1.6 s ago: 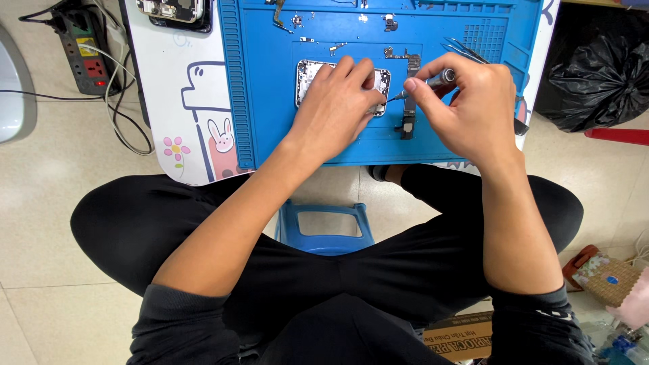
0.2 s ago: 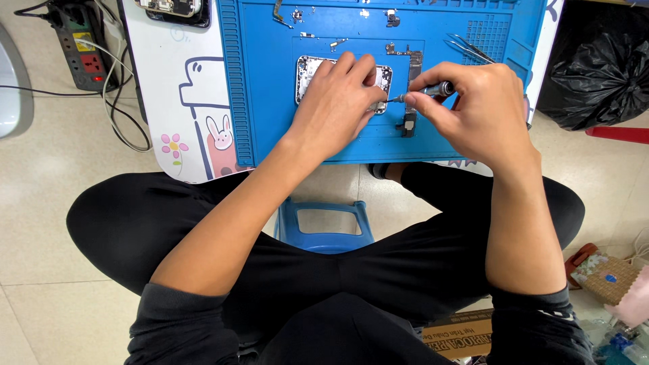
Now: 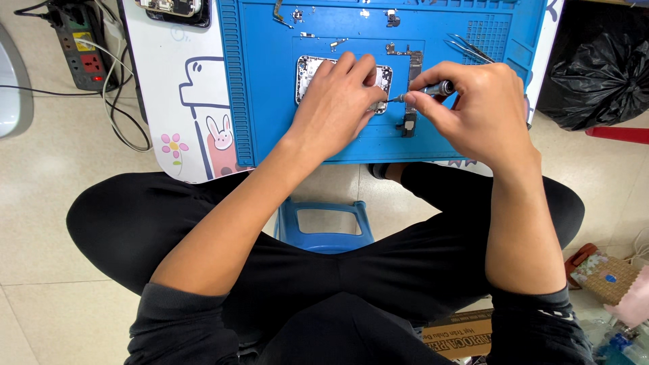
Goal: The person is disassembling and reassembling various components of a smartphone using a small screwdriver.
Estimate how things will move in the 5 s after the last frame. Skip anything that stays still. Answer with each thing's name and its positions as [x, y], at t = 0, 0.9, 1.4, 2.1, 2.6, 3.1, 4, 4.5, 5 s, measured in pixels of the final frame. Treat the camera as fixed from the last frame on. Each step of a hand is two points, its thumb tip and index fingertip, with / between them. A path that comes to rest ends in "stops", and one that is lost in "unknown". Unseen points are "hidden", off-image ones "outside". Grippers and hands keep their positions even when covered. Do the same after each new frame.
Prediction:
small precision screwdriver: [424, 93] [424, 93] [423, 93] [423, 93] [423, 93] [422, 93] [411, 103] stops
right hand: [406, 95]/[416, 91] [404, 96]/[416, 91] [405, 96]/[414, 93] [404, 97]/[416, 91] [404, 96]/[416, 92] [402, 95]/[414, 92] [390, 94]/[417, 105] [395, 100]/[415, 103] [390, 102]/[422, 108]

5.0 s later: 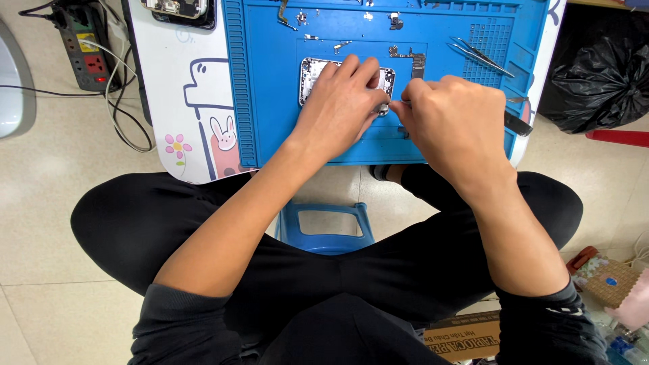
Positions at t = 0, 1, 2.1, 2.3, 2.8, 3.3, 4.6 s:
right hand: [393, 104]/[424, 109] [407, 104]/[412, 106] [398, 104]/[410, 104] [399, 108]/[415, 104] [394, 105]/[425, 113] [413, 105]/[417, 102] [414, 107]/[412, 102]

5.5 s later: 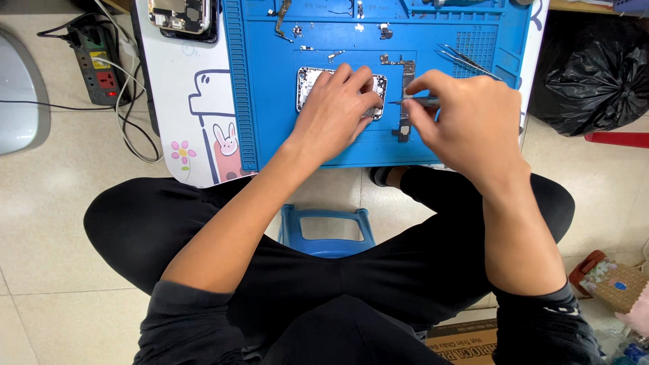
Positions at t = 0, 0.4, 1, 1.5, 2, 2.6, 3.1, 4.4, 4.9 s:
small precision screwdriver: [426, 101] [437, 88] [439, 87] [439, 85] [448, 82] [473, 50] [469, 53] [568, 24] [536, 25]
left hand: [367, 118]/[373, 106] [366, 116]/[372, 106] [367, 117]/[372, 106] [366, 116]/[372, 105] [369, 120]/[363, 108] [329, 91]/[320, 91] [318, 129]/[315, 127] [352, 120]/[356, 90] [348, 113]/[352, 94]
right hand: [407, 100]/[412, 95] [422, 84]/[429, 84] [421, 86]/[428, 83] [421, 84]/[428, 82] [427, 80]/[436, 71] [445, 39]/[454, 42] [458, 36]/[448, 61] [558, 17]/[570, 16] [541, 26]/[543, 33]

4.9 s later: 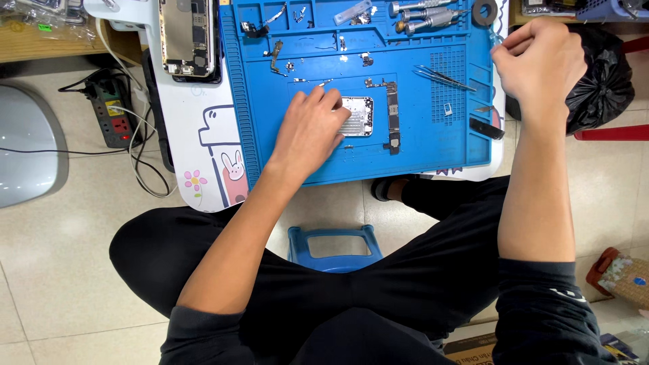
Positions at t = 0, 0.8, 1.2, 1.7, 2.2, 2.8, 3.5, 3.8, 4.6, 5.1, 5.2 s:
small precision screwdriver: [496, 43] [479, 69] [479, 67] stops
small black speaker module: [251, 29] [251, 29] [251, 29] [270, 24] [370, 56] [372, 83] [364, 106] [362, 108] stops
left hand: [340, 133]/[342, 116] [282, 66]/[268, 59] [275, 62]/[269, 51] [301, 61]/[283, 33] [356, 87]/[371, 59] [362, 101]/[355, 76] [352, 111]/[359, 106] [357, 110]/[356, 113] stops
right hand: [501, 43]/[503, 48] [477, 47]/[496, 52] [463, 46]/[480, 45] [433, 57]/[443, 53] [374, 85]/[388, 51] [374, 95]/[373, 71] [377, 106]/[370, 102] [371, 107]/[369, 109] stops

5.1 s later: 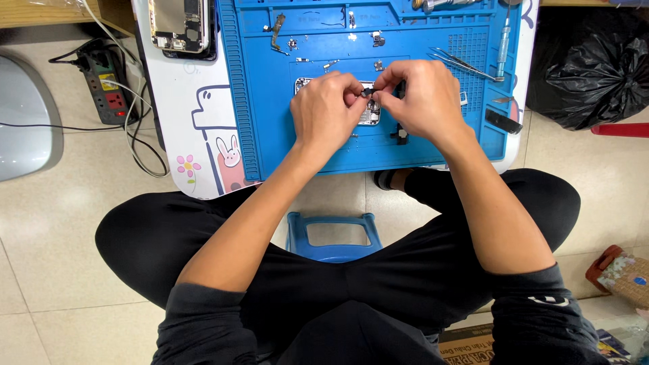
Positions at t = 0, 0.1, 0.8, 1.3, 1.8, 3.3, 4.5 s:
left hand: [365, 94]/[360, 95] [363, 94]/[359, 96] [362, 93]/[359, 95] [372, 102]/[359, 93] [376, 104]/[359, 94] [380, 104]/[353, 83] [377, 107]/[358, 92]

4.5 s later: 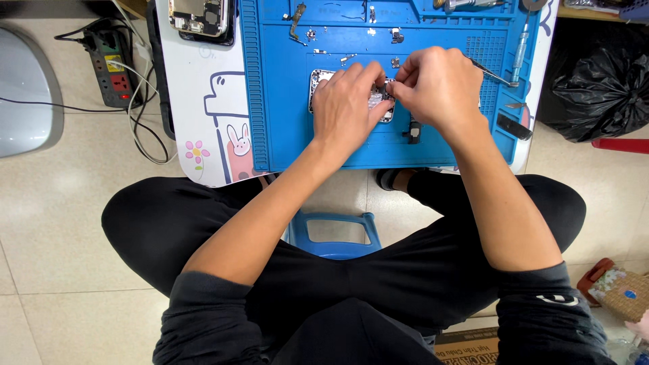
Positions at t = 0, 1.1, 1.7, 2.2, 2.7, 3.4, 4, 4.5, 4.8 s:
right hand: [397, 86]/[400, 87] [391, 83]/[400, 88] [379, 87]/[399, 88] [381, 86]/[400, 88] [397, 93]/[399, 88] [406, 85]/[400, 88] [406, 83]/[402, 90] [399, 90]/[400, 91] [398, 96]/[402, 84]

